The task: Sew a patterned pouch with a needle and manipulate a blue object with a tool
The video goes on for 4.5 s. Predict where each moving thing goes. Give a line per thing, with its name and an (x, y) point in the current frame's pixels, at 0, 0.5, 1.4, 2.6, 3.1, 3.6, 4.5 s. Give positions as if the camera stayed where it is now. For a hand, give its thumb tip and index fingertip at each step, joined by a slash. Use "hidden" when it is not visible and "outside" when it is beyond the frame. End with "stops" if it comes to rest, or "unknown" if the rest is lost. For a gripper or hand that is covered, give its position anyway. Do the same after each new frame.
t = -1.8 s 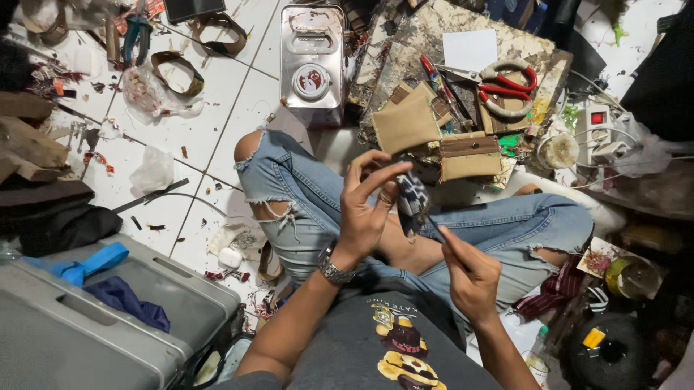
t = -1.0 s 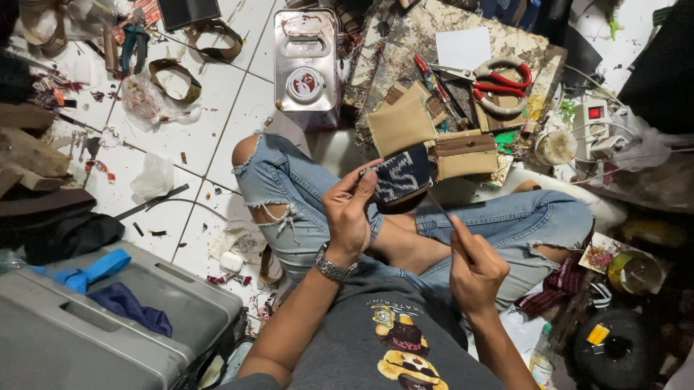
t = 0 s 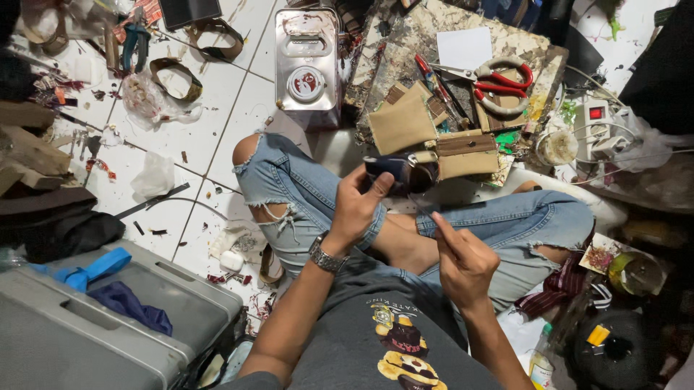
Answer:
navy patterned zip pouch: (402, 172) (381, 181) (402, 183) (408, 191) (409, 207) (411, 222) (415, 197)
thin metal rod tool: (426, 206) (423, 207) (425, 209) (431, 213) (429, 228) (434, 230) (457, 162)
left hand: (390, 173)/(393, 169) (370, 161)/(374, 157) (384, 184)/(388, 173) (406, 183)/(401, 167) (385, 223)/(415, 185) (405, 197)/(412, 181) (404, 217)/(416, 204)
right hand: (438, 228)/(434, 215) (434, 231)/(430, 216) (431, 231)/(431, 218) (442, 231)/(440, 219) (443, 240)/(436, 231) (443, 236)/(432, 228) (437, 192)/(438, 179)

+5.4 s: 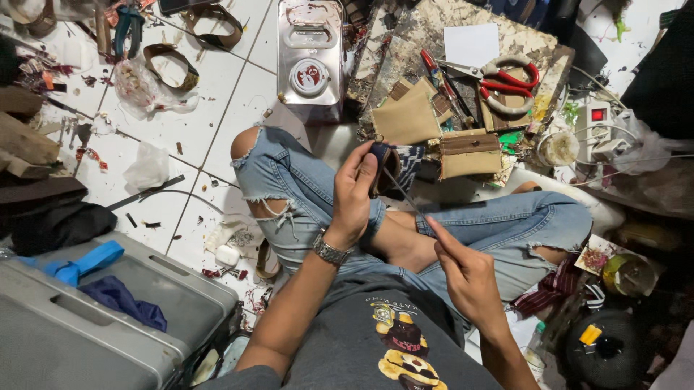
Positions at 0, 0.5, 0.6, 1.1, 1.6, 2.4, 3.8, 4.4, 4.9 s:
navy patterned zip pouch: (395, 168) (390, 176) (391, 178) (408, 195) (411, 199) (408, 209) (396, 190) (399, 194) (401, 207)
thin metal rod tool: (406, 196) (408, 200) (409, 200) (416, 209) (417, 215) (414, 219) (414, 195) (408, 196) (413, 211)
left hand: (373, 156)/(380, 143) (370, 162)/(388, 159) (371, 165)/(386, 158) (384, 175)/(405, 172) (385, 178)/(408, 177) (381, 182)/(391, 194) (368, 154)/(388, 158) (372, 156)/(392, 166) (375, 180)/(400, 176)
right hand: (438, 248)/(431, 220) (435, 244)/(429, 216) (436, 244)/(430, 218) (438, 251)/(436, 229) (441, 252)/(436, 231) (436, 258)/(428, 231) (445, 243)/(429, 206) (440, 239)/(425, 215) (439, 239)/(427, 225)

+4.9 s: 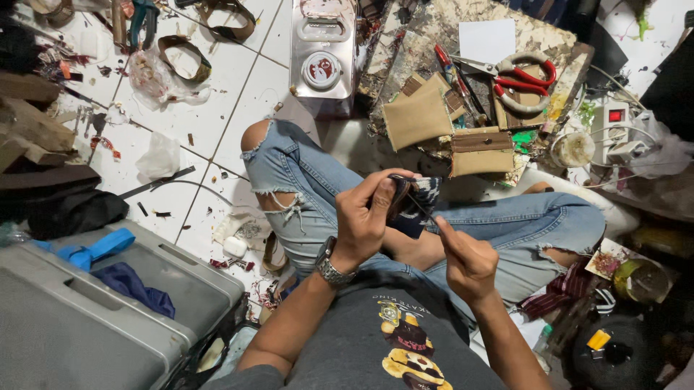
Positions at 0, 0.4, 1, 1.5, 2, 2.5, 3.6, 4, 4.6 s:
navy patterned zip pouch: (412, 204) (422, 219) (417, 216) (415, 207) (407, 209) (410, 205) (416, 214) (371, 192) (381, 204)
thin metal rod tool: (423, 209) (428, 223) (430, 219) (421, 216) (481, 173) (486, 155) (443, 143) (408, 199) (414, 207)
left hand: (387, 176)/(412, 172) (402, 192)/(424, 190) (389, 189)/(408, 189) (391, 183)/(407, 182) (389, 164)/(403, 164) (386, 172)/(402, 155) (404, 188)/(417, 177) (352, 164)/(382, 158) (366, 172)/(392, 173)
right hand: (448, 237)/(436, 224) (443, 247)/(437, 234) (455, 242)/(442, 229) (440, 242)/(432, 223) (465, 222)/(460, 213) (438, 202)/(441, 195) (435, 199)/(424, 190) (443, 237)/(433, 217) (442, 238)/(430, 216)

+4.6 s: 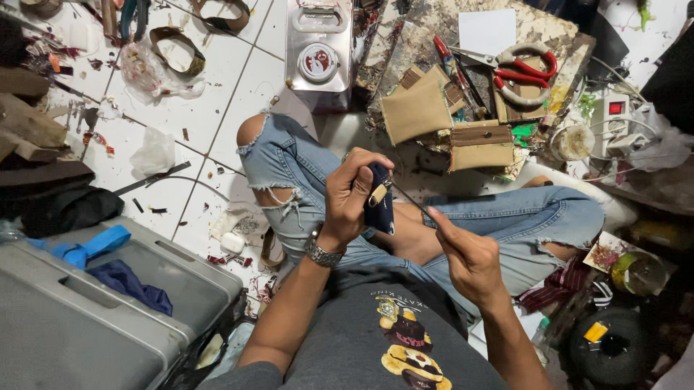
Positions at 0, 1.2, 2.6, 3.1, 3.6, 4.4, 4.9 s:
navy patterned zip pouch: (380, 199) (397, 216) (399, 221) (407, 229) (404, 227) (397, 231) (397, 227)
thin metal rod tool: (412, 202) (424, 213) (431, 218) (430, 226) (432, 218) stops
left hand: (364, 167)/(390, 168) (387, 181)/(409, 181) (398, 192)/(414, 187) (399, 193)/(424, 198) (404, 192)/(422, 193) (393, 192)/(420, 197) (389, 189)/(417, 198)
right hand: (441, 233)/(429, 211) (442, 241)/(438, 225) (449, 242)/(443, 228) (433, 248)/(432, 234) (444, 243)/(441, 230) stops

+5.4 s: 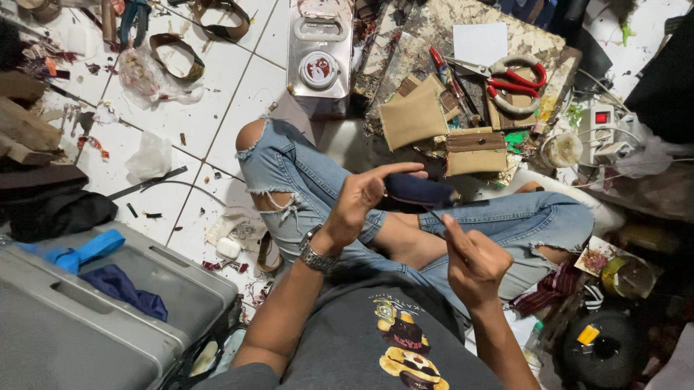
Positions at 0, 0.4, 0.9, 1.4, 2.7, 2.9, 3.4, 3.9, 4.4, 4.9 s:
navy patterned zip pouch: (418, 191) (383, 166) (407, 164) (405, 177) (450, 98) hidden hidden hidden hidden hidden
thin metal rod tool: (437, 214) (473, 187) (416, 135) (421, 138) (598, 38) (580, 68) (553, 113) (535, 127) (474, 185) (419, 173)
tan pouch with brown zipper strip: (476, 153) (476, 153) (476, 153) (476, 153) (476, 153) (476, 153) (476, 153) (483, 154) (465, 200) (409, 145)
left hand: (383, 180)/(423, 168) (353, 147)/(371, 131) (352, 172)/(396, 140) (391, 169)/(401, 156) (326, 157)/(336, 143) (325, 158)/(332, 146) (368, 157)/(377, 150) (422, 178)/(432, 172) (455, 194)/(461, 178) (381, 147)/(389, 148)
right hand: (452, 230)/(443, 218) (469, 223)/(465, 213) (384, 186)/(410, 170) (409, 185)/(409, 185) (490, 97)/(495, 94) outside (506, 145)/(513, 142) (486, 162)/(515, 154) (472, 200)/(475, 188) (447, 221)/(441, 196)

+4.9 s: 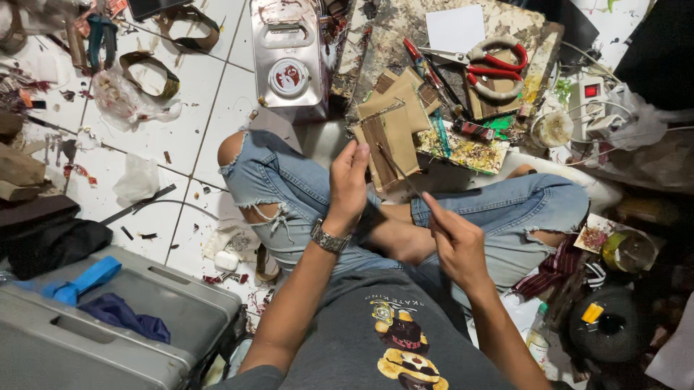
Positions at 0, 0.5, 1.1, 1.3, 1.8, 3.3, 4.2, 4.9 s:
thin metal rod tool: (400, 173) (398, 177) (400, 177) (395, 188) (432, 180) (401, 137) (443, 65) (443, 65)
tan pouch with brown zipper strip: (387, 145) (381, 145) (391, 146) (377, 140) (345, 128) (402, 191) (387, 216) (437, 218)
left hand: (359, 149)/(368, 149) (357, 147)/(368, 156) (373, 159)/(377, 172) (362, 152)/(363, 159) (324, 150)/(330, 154) (390, 170)/(397, 160) (378, 172)/(391, 172) (417, 202)/(421, 186)
right hand: (433, 219)/(424, 195) (435, 224)/(425, 205) (425, 219)/(419, 200) (417, 227)/(410, 204) (439, 224)/(435, 201) (419, 185)/(417, 181) (406, 221)/(387, 197) (434, 199)/(422, 209)

